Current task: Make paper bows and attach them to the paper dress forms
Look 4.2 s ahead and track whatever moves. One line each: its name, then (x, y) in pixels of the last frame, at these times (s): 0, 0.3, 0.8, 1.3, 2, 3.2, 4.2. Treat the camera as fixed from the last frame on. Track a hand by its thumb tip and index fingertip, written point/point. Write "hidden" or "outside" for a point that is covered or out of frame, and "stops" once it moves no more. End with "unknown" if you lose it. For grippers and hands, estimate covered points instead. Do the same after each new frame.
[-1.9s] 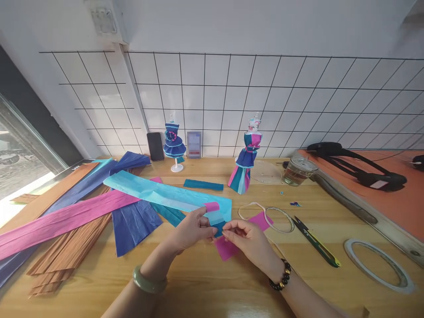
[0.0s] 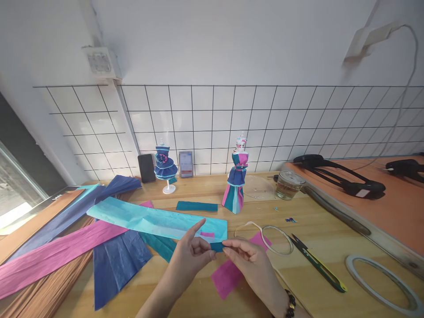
left hand: (218, 251)/(204, 220) (216, 250)/(206, 222) (220, 255)/(218, 236) (220, 254)/(220, 243) (219, 254)/(218, 240) (217, 252)/(217, 252) (216, 251)/(216, 254)

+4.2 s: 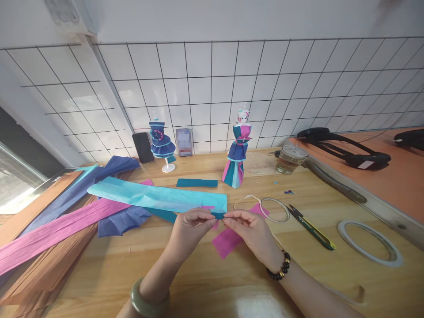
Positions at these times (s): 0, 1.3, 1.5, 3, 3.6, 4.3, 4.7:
left hand: (215, 221)/(215, 223) (216, 221)/(215, 210) (214, 221)/(215, 216) (215, 222)/(214, 220) (215, 222)/(213, 222) (215, 221)/(213, 220) (216, 222)/(215, 214)

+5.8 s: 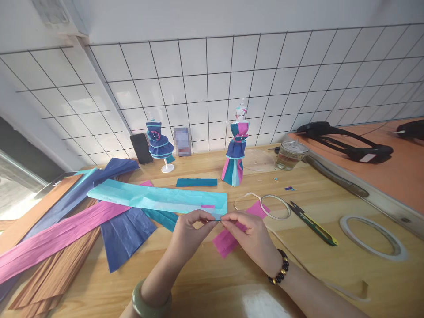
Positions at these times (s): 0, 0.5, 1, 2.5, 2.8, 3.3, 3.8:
right hand: (226, 221)/(220, 223) (224, 221)/(221, 222) (224, 221)/(224, 220) (227, 219)/(221, 221) (226, 222)/(221, 212) (225, 222)/(220, 216) (225, 221)/(223, 222)

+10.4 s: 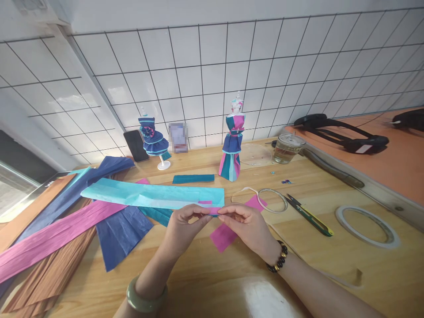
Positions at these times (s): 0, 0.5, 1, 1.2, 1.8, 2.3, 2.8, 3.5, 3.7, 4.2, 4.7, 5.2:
small teal, light blue and pink paper piece: (213, 211) (211, 212) (211, 213) (211, 214) (212, 214) (212, 218) (213, 221) (212, 216) stops
left hand: (211, 217)/(212, 215) (210, 217)/(215, 215) (210, 217)/(211, 219) (211, 218)/(212, 218) (210, 218)/(209, 218) (213, 221)/(218, 218) (212, 223)/(217, 224) (215, 219)/(214, 216) (216, 219)/(215, 216) (213, 219)/(215, 214) (214, 220)/(213, 206) (215, 218)/(212, 216)
right hand: (221, 217)/(217, 215) (222, 216)/(213, 216) (223, 216)/(216, 219) (222, 216)/(215, 219) (222, 217)/(216, 216) (223, 219)/(214, 209) (223, 224)/(211, 207) (219, 221)/(215, 206) (219, 222)/(214, 207) (218, 220)/(211, 218) stops

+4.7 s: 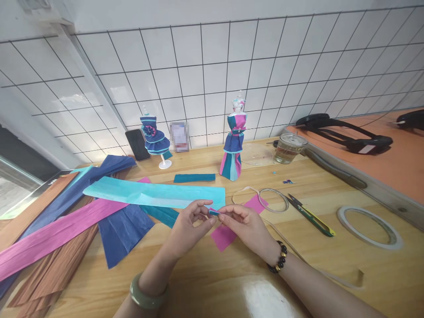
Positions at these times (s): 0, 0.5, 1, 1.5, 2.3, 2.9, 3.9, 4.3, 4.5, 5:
small teal, light blue and pink paper piece: (213, 213) (213, 214) (213, 217) (211, 217) (213, 217) (216, 212) (211, 225) (213, 245) (213, 245) (217, 216)
left hand: (215, 219)/(214, 205) (216, 217)/(213, 215) (214, 216)/(211, 217) (208, 215)/(207, 215) (210, 215)/(211, 217) (216, 220)/(216, 215) (213, 224)/(214, 228) (211, 248)/(220, 237) (213, 249)/(220, 242) (209, 214)/(212, 210)
right hand: (219, 217)/(217, 217) (218, 219)/(214, 218) (215, 224)/(210, 217) (216, 229)/(209, 217) (217, 227)/(210, 218) (219, 217)/(217, 226) (220, 219)/(211, 214) (222, 244)/(208, 219) (222, 246)/(203, 227) (226, 221)/(218, 203)

